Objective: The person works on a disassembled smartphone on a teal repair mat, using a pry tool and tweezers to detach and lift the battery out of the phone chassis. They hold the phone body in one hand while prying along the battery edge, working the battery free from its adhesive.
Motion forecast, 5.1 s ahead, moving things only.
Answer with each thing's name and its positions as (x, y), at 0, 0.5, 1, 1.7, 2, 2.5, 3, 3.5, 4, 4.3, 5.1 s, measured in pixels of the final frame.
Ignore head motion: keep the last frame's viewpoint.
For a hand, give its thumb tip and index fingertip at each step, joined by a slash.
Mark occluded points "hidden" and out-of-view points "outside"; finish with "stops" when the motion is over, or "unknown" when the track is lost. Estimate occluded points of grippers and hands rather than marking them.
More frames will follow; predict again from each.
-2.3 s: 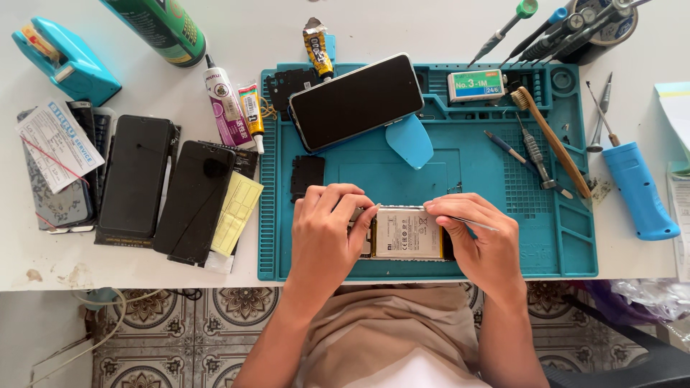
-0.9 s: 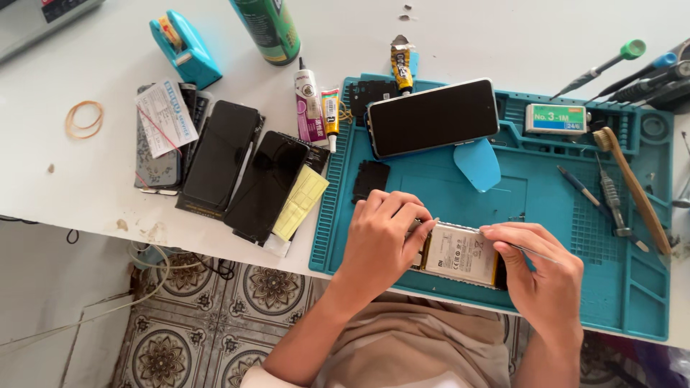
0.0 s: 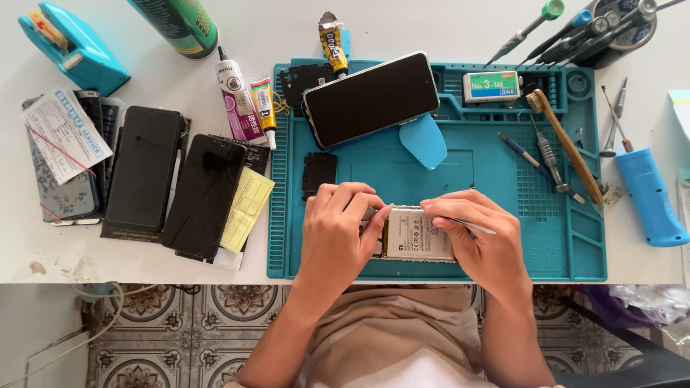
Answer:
silver curved tweezers: (464, 222) (465, 222) (466, 224) (464, 222) (460, 223) (458, 225) (449, 223) (426, 231) (428, 230) (427, 231) (424, 234)
left hand: (389, 212)/(378, 209) (388, 210)/(378, 207) (389, 210)/(381, 209) (392, 212)/(383, 210) (391, 213)/(382, 211) (382, 208)/(376, 208) (373, 204)/(369, 202) (354, 204)/(361, 205) (364, 207)/(368, 207) (365, 209)/(369, 209) (367, 208)/(365, 213)
right hand: (431, 215)/(428, 206) (433, 216)/(428, 208) (434, 218)/(431, 209) (434, 218)/(428, 207) (430, 219)/(424, 205) (427, 221)/(420, 206) (418, 221)/(411, 206) (401, 226)/(391, 209) (403, 227)/(395, 207) (399, 228)/(394, 206) (397, 225)/(392, 213)

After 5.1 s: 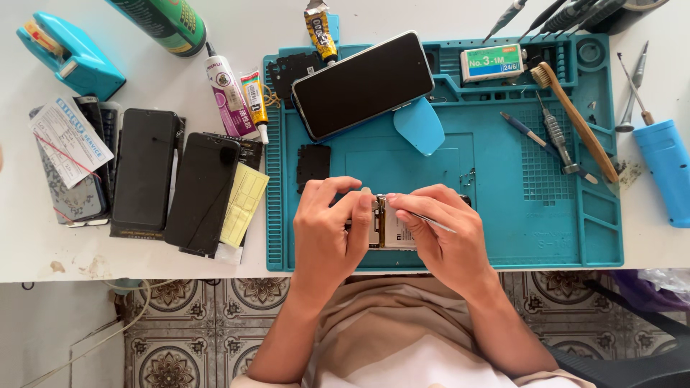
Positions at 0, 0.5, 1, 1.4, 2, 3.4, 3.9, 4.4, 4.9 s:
silver curved tweezers: (425, 218) (410, 220) (404, 217) (398, 206) (414, 202) (420, 209) (411, 209) (423, 209) (419, 208)
opened smartphone with exposed battery: (402, 223) (393, 224) (386, 223) (385, 226) (387, 224) (403, 223) stops
left hand: (367, 195)/(367, 200) (358, 196)/(358, 199) (346, 192)/(353, 199) (346, 193)/(354, 199) (371, 210)/(363, 198) (384, 230)/(366, 203) (385, 236)/(368, 208) stops
right hand: (398, 210)/(392, 199) (387, 215)/(379, 200) (386, 212)/(373, 199) (379, 201)/(374, 193) (398, 197)/(390, 186) (403, 207)/(396, 192) (396, 206)/(389, 192) (400, 204)/(393, 190) (402, 203)/(393, 190)

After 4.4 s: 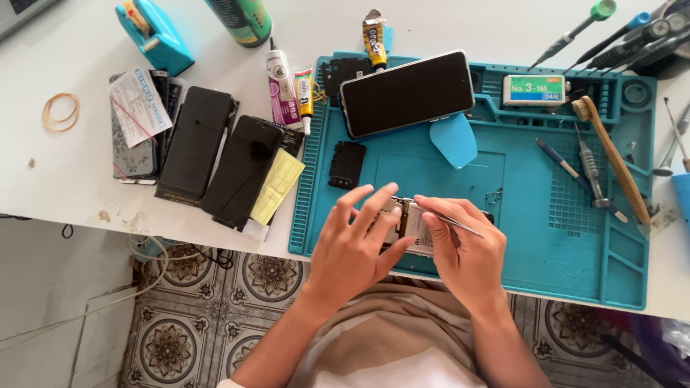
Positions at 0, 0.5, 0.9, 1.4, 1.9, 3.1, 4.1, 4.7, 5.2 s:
silver curved tweezers: (446, 219) (442, 217) (440, 216) (434, 219) (423, 209) (425, 215) (418, 210) (415, 200) (413, 203)
opened smartphone with exposed battery: (423, 228) (422, 228) (422, 228) (418, 226) (408, 224) (408, 224) (406, 222) (398, 222) (395, 221)
left hand: (410, 236)/(396, 209) (407, 236)/(398, 213) (407, 234)/(398, 202) (402, 231)/(390, 202) (393, 224)/(375, 186) (392, 223)/(381, 193) (388, 222)/(377, 191) (382, 220)/(373, 193) (382, 222)/(371, 194)
right hand: (426, 211)/(421, 197) (428, 210)/(421, 198) (424, 213)/(420, 197) (416, 211)/(412, 198) (406, 204)/(403, 189) (406, 208)/(402, 196) (401, 204)/(398, 193) (397, 193)/(395, 194) (397, 196)/(392, 191)

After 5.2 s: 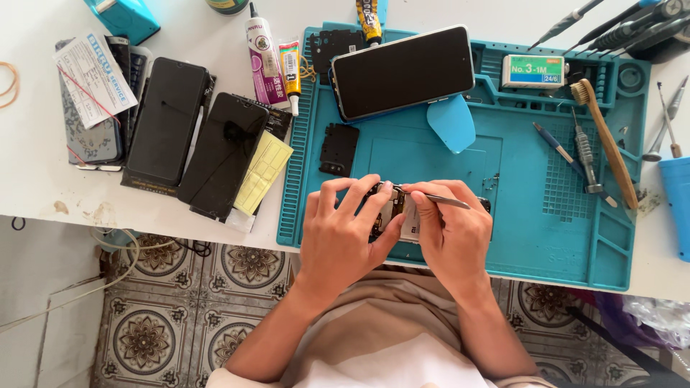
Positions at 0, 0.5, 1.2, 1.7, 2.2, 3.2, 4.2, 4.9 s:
silver curved tweezers: (433, 197) (428, 199) (460, 204) (600, 202) (532, 208) (488, 201) (465, 193) (462, 195)
opened smartphone with exposed battery: (414, 217) (413, 217) (420, 220) (430, 221) (429, 219) (420, 214) stops
left hand: (399, 217)/(387, 188) (396, 217)/(386, 187) (400, 218)/(388, 189) (409, 219)/(400, 192) (410, 220)/(401, 191) (399, 214)/(388, 185) (410, 221)/(405, 183) (407, 219)/(403, 183)
right hand: (416, 190)/(411, 184) (410, 192)/(407, 186) (434, 189)/(425, 189) (573, 182)/(563, 179) (507, 195)/(510, 185) (461, 196)/(454, 188) (454, 193)/(454, 188) (449, 197)/(448, 183)

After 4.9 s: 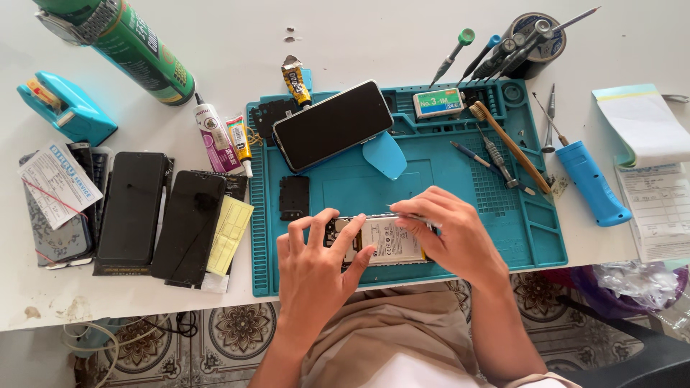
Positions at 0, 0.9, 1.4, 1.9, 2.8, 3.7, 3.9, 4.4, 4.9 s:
silver curved tweezers: (410, 217) (398, 219) (401, 221) (409, 217) (415, 213) (424, 209) (429, 208) (437, 203) (466, 190)
left hand: (371, 248)/(360, 218) (370, 249)/(359, 219) (370, 249)/(360, 220) (371, 249)/(360, 219) (370, 246)/(359, 217) (369, 243)/(357, 216) (370, 244)/(358, 217) (370, 243)/(358, 216) (372, 242)/(340, 207)
right hand: (400, 221)/(396, 210) (385, 224)/(380, 212) (387, 224)/(384, 216) (397, 218)/(390, 210) (406, 216)/(398, 208) (419, 213)/(410, 207) (421, 213)/(412, 209) (430, 208)/(425, 205) (453, 184)/(450, 177)

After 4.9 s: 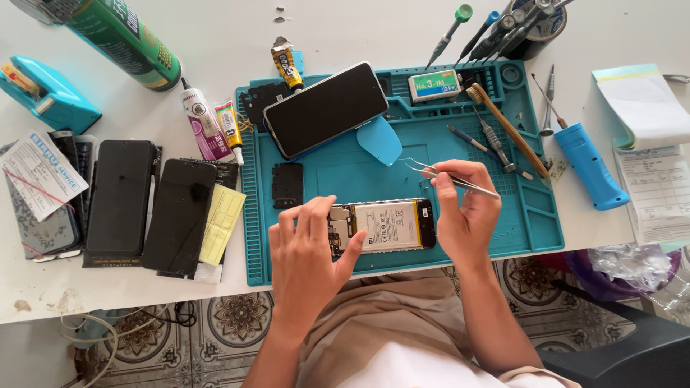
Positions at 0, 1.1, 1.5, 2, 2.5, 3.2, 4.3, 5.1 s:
silver curved tweezers: (455, 179) (489, 184) (485, 187) (483, 188) (479, 189) (474, 189) stops
small black plastic phone cover: (287, 185) (304, 193) (307, 209) stops
left hand: (363, 231)/(330, 197) (320, 200)/(285, 161) (333, 217)/(310, 189) (375, 265)/(356, 236) (397, 274)/(358, 232) (372, 266)/(352, 231) (396, 287)/(366, 244) (407, 285)/(362, 239)
right hand: (442, 173)/(440, 166) (483, 176)/(470, 168) (477, 179)/(464, 172) (471, 179)/(459, 173) (470, 181)/(456, 174) (463, 181)/(451, 176) (462, 182)/(450, 178) (458, 183)/(446, 179)

